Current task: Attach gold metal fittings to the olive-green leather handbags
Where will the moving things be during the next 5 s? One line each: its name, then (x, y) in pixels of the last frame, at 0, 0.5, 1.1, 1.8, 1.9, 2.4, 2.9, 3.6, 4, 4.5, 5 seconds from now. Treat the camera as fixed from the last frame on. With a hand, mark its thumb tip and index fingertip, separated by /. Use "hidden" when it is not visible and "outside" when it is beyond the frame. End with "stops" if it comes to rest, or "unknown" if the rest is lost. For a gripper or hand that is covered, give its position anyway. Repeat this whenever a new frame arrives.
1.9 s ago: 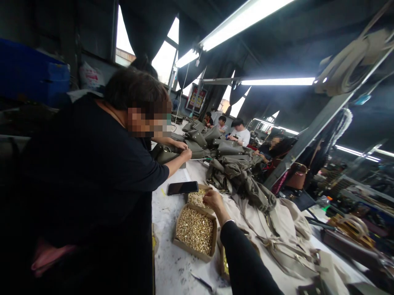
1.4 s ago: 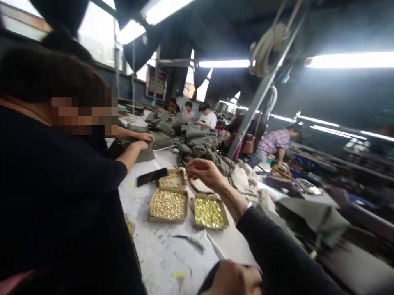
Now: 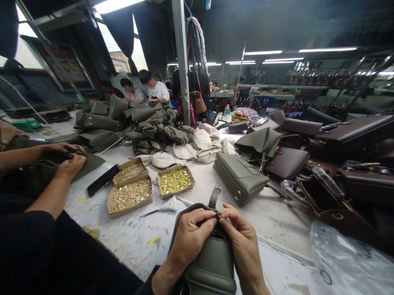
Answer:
olive-green leather handbag: (209, 262) (211, 261) (201, 261) (202, 261) (202, 261) (197, 262) (202, 263) (206, 268) (205, 269) (206, 269) (200, 269)
small gold metal fitting: (219, 216) (218, 218) (200, 234) hidden hidden hidden hidden hidden hidden hidden hidden
left hand: (216, 219)/(221, 216) (213, 220)/(220, 221) (191, 206)/(196, 196) (220, 214)/(226, 212) (221, 217)/(226, 213) (225, 208)/(217, 215) (217, 210)/(209, 217) (221, 213)/(215, 223) (220, 214)/(215, 223) (219, 214)/(216, 221) (210, 224)/(213, 215)
right hand: (221, 220)/(221, 221) (220, 220)/(221, 222) (210, 243)/(200, 246) (215, 239)/(206, 248) (215, 239)/(207, 248) (214, 237)/(206, 245) (215, 223)/(213, 225) (224, 227)/(221, 226) (222, 227)/(221, 227) (220, 222)/(226, 217) (216, 218)/(218, 211)

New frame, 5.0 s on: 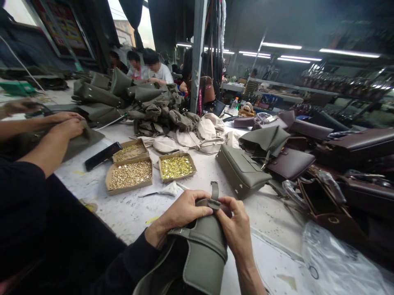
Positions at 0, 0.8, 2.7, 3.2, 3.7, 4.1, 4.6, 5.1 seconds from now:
olive-green leather handbag: (198, 252) (190, 251) (159, 218) (198, 250) (235, 264) (236, 264) (231, 264) (229, 264)
small gold metal fitting: hidden hidden (133, 166) (207, 199) (241, 228) (241, 229) (235, 229) (231, 226)
left hand: (212, 211)/(215, 204) (190, 209)/(197, 207) (191, 220)/(192, 213) (196, 225)/(203, 222) (232, 240)/(243, 244) (234, 238)/(243, 243) (230, 239)/(240, 242) (225, 236)/(235, 238)
right hand: (218, 206)/(219, 200) (202, 212)/(200, 222) (132, 169)/(136, 171) (209, 198)/(208, 197) (244, 227)/(239, 228) (243, 230)/(240, 235) (236, 230)/(233, 235) (235, 230)/(233, 231)

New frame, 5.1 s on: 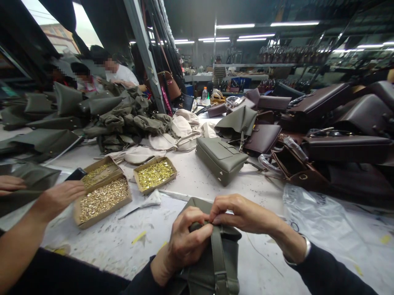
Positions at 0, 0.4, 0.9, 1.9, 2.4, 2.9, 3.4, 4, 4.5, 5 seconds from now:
right hand: (213, 223)/(212, 224) (208, 219)/(208, 223) (211, 220)/(202, 223) (212, 223)/(211, 219) (210, 220)/(209, 223) (209, 222)/(211, 226) (206, 222)/(211, 221) (207, 222)/(209, 222) (206, 224)/(208, 226) (205, 223)/(211, 227)

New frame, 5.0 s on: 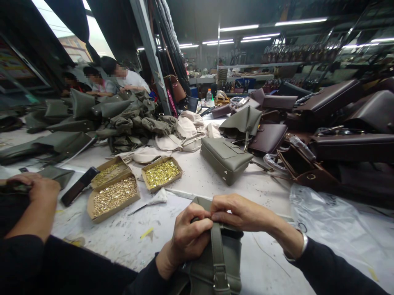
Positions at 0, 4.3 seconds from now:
olive-green leather handbag: (212, 258) (223, 201)
left hand: (206, 226)/(212, 227) (173, 192)/(174, 189)
right hand: (210, 218)/(215, 223) (215, 235)/(206, 237)

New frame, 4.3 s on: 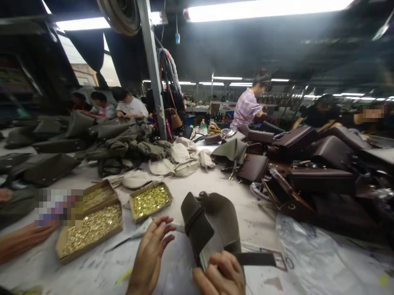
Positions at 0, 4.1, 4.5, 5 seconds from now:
olive-green leather handbag: (214, 234) (176, 243) (178, 246) (177, 249)
olive-green zippered pouch: hidden (236, 227) (241, 229) (241, 233)
left hand: (165, 223)/(165, 219) (133, 211)/(139, 220) (129, 210)/(137, 220) (127, 215)/(137, 222)
right hand: (205, 272)/(195, 276) (222, 201)/(215, 192) (226, 204)/(221, 195) (222, 210)/(217, 209)

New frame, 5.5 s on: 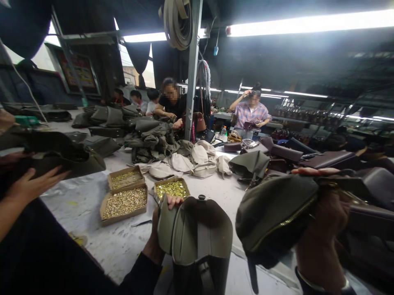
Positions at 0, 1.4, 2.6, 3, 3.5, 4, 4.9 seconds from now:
olive-green leather handbag: (198, 244) (183, 259) (176, 268) (180, 255) (161, 253) (161, 255) (169, 258)
olive-green zippered pouch: (280, 217) (213, 260) (202, 254) (203, 243) (200, 235) (199, 236) (200, 245)
left hand: (163, 201)/(166, 206) (157, 249)/(170, 240) (193, 218)/(195, 218) (187, 215)/(190, 216) (195, 226)/(200, 226) (192, 224)/(197, 222) (184, 216)/(190, 217)
right hand: (320, 178)/(319, 176) (205, 212)/(203, 219) (207, 211)/(205, 210) (198, 188)/(197, 190) (180, 199)/(182, 197) (179, 200)/(181, 197) (181, 182)/(181, 182)

